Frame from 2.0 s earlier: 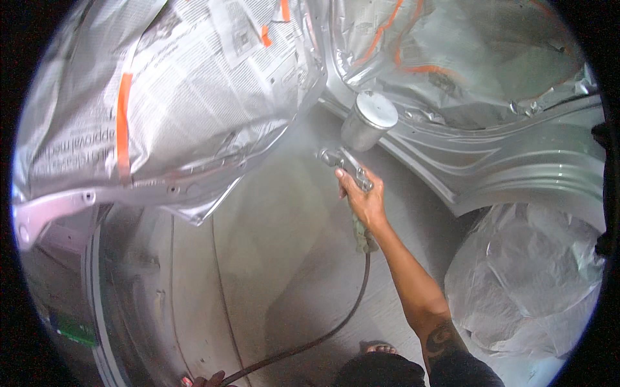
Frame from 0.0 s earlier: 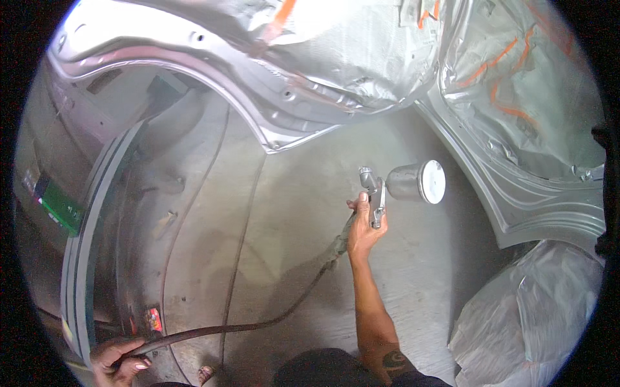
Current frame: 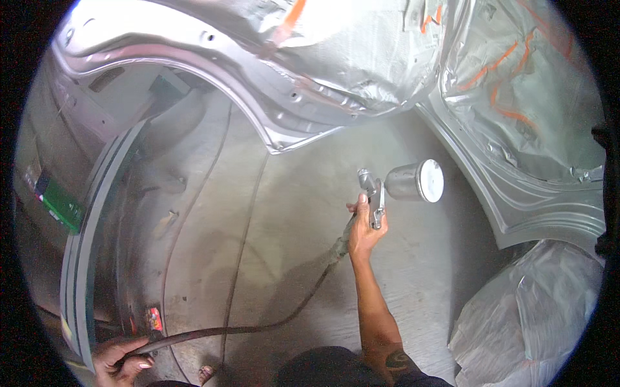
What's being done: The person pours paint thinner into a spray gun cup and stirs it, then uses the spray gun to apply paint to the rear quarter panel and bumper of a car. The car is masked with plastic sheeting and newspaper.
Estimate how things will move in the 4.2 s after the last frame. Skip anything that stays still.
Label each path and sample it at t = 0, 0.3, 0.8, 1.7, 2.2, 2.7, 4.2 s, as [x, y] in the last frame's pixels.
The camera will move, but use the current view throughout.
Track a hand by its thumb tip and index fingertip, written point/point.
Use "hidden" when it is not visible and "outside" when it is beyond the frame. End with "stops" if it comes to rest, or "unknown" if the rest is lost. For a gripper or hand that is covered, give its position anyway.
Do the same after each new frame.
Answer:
metal paint spray gun: [386, 189] [329, 201] [337, 184] [341, 190] [277, 204] [306, 211] [189, 151]
dark red air hose: [262, 328] [241, 349] [145, 296] [154, 277] [136, 286] [145, 282] [83, 259]
left hand: [139, 360]/[138, 342] [137, 348]/[141, 331] [95, 265]/[100, 260] [104, 254]/[108, 247] [104, 255]/[111, 250] [107, 259]/[114, 252] [67, 285]/[68, 272]
right hand: [360, 198]/[360, 198] [308, 222]/[323, 202] [306, 194]/[309, 191] [318, 184]/[317, 190] [253, 207]/[255, 212] [286, 203]/[283, 210] [169, 157]/[171, 169]

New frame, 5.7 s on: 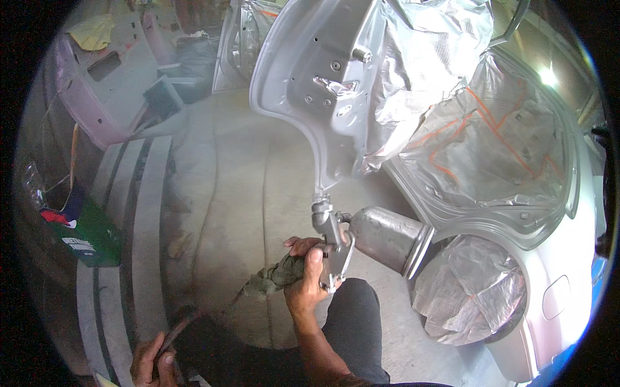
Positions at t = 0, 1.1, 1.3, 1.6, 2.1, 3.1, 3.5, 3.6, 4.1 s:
metal paint spray gun: [347, 237] [432, 195] [483, 172] [493, 166] [354, 211] outside [252, 167] [256, 176] [352, 35]
dark red air hose: [208, 313] [218, 353] [204, 366] [232, 364] [273, 365] [477, 304] [432, 315] [425, 313] [474, 302]
left hand: [166, 352]/[159, 333] [140, 341]/[136, 323] [131, 337]/[128, 320] [141, 337]/[139, 320] [206, 361]/[205, 347] [234, 348]/[236, 332] [239, 358]/[244, 343] [238, 357]/[242, 342] [239, 350]/[244, 336]
right hand: [316, 247]/[323, 232] [421, 219]/[407, 229] [481, 206]/[452, 214] [477, 202]/[443, 209] [321, 236]/[337, 212] [323, 97]/outside [269, 241]/[270, 182] [271, 241]/[271, 188] [356, 204]/[379, 98]

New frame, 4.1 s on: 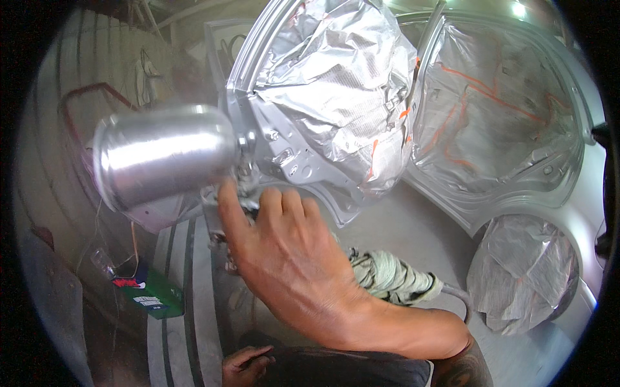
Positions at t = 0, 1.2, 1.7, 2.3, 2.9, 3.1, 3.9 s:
metal paint spray gun: [218, 164] [360, 256] [322, 254] [373, 246] [376, 250] [366, 246] [357, 241]
dark red air hose: [461, 296] [278, 358] [297, 343] [303, 332] [304, 329] [297, 341] [322, 339]
left hand: [266, 358]/[271, 348] [235, 369]/[232, 358] [254, 364]/[253, 354] [281, 362]/[277, 352] [284, 362]/[279, 351] [276, 364]/[273, 354] [279, 364]/[275, 354]
right hand: [261, 240]/[245, 186] [336, 278]/[346, 252] [316, 279]/[306, 267] [352, 262]/[364, 245] [352, 264]/[364, 252] [344, 265]/[355, 248] [342, 258]/[350, 245]

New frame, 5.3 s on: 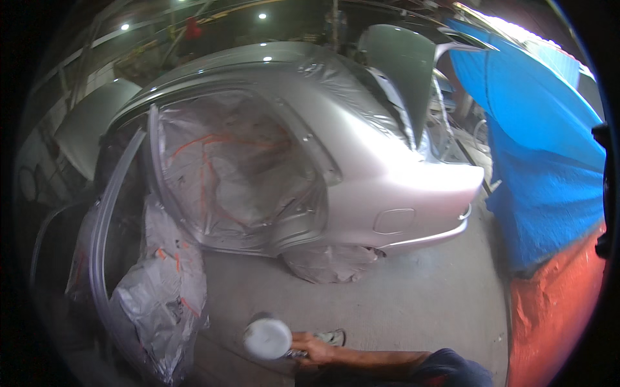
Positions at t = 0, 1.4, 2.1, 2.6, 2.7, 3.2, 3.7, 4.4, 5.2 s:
metal paint spray gun: [273, 343] [503, 209] [444, 281] [344, 285] [328, 282] [298, 273] [294, 270] [308, 272] [302, 261]
dark red air hose: hidden [413, 312] [342, 332] [326, 332] [321, 329] [301, 317] [291, 316] [286, 318] [293, 303]
left hand: [278, 379]/[277, 376] [335, 349]/[331, 346] [288, 346]/[286, 346] [296, 336]/[293, 333] [295, 330]/[291, 327] [291, 328]/[288, 326] [284, 332]/[282, 329] [281, 334]/[279, 331] [290, 330]/[286, 326]
right hand: [296, 358]/[275, 346] [495, 216]/[489, 223] [431, 285]/[428, 289] [338, 295]/[340, 290] [324, 292]/[326, 285] [294, 281]/[296, 274] [289, 277]/[292, 271] [300, 279]/[300, 281] [298, 271]/[296, 264]

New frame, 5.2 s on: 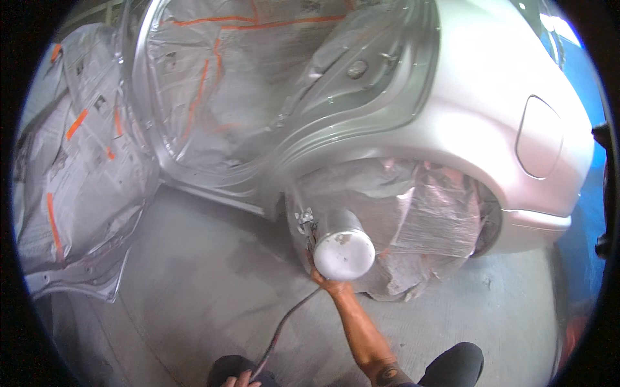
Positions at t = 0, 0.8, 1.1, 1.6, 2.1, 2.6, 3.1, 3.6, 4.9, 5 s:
metal paint spray gun: [325, 240] [512, 293] [534, 238] [290, 221] [258, 214] [474, 138] [259, 130] [346, 145] [465, 306] [488, 299]
dark red air hose: [281, 324] [334, 317] [328, 351] [277, 356] [263, 353] [278, 379] [259, 378] [282, 373] [400, 350] [430, 345]
left hand: [255, 385]/[248, 375] [239, 360]/[236, 348] [228, 362]/[229, 352] [227, 379]/[223, 371] [209, 373]/[207, 365] [194, 345]/[199, 338] [175, 352]/[181, 346] [188, 354]/[191, 346] [364, 348]/[360, 338] [383, 345]/[378, 337]
right hand: [312, 260]/[312, 243] [492, 283]/[485, 285] [507, 258]/[500, 262] [289, 255]/[292, 227] [256, 245]/[261, 226] [421, 173]/[432, 166] [228, 169]/[251, 168] [321, 190]/[336, 170] [453, 311]/[454, 304] [480, 301]/[476, 299]

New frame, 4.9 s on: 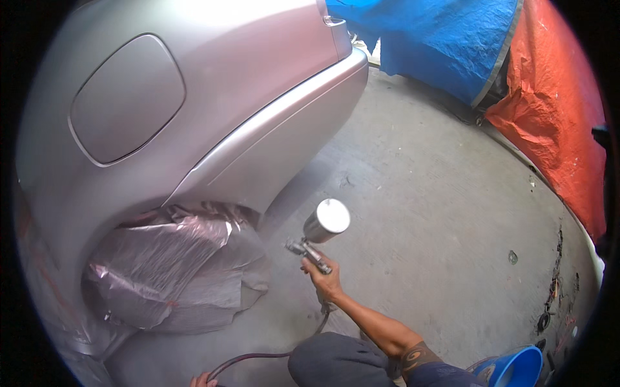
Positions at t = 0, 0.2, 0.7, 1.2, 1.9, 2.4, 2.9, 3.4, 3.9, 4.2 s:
metal paint spray gun: [314, 244] [337, 211] [392, 137] [314, 219] [400, 129] [349, 208] [369, 166] [405, 111] [330, 234] [372, 150]
dark red air hose: [262, 355] [286, 330] [304, 237] [275, 335] [332, 258] [313, 325] [334, 299] [350, 257] [282, 350] [340, 303]
left hand: [214, 383]/[211, 375] [220, 374]/[218, 367] [248, 336]/[242, 328] outside/[203, 380] [278, 340]/[271, 326] [245, 377]/[239, 365] [276, 361]/[268, 351] [289, 347]/[280, 336] [255, 376]/[248, 367] [274, 365]/[266, 354]
right hand: [301, 264]/[303, 252] [326, 225]/[324, 223] [384, 136]/[377, 140] [310, 232]/[305, 236] [390, 132]/[386, 141] [340, 227]/[340, 221] [360, 184]/[360, 180] [394, 121]/[394, 132] [323, 255]/[323, 238] [365, 168]/[365, 171]

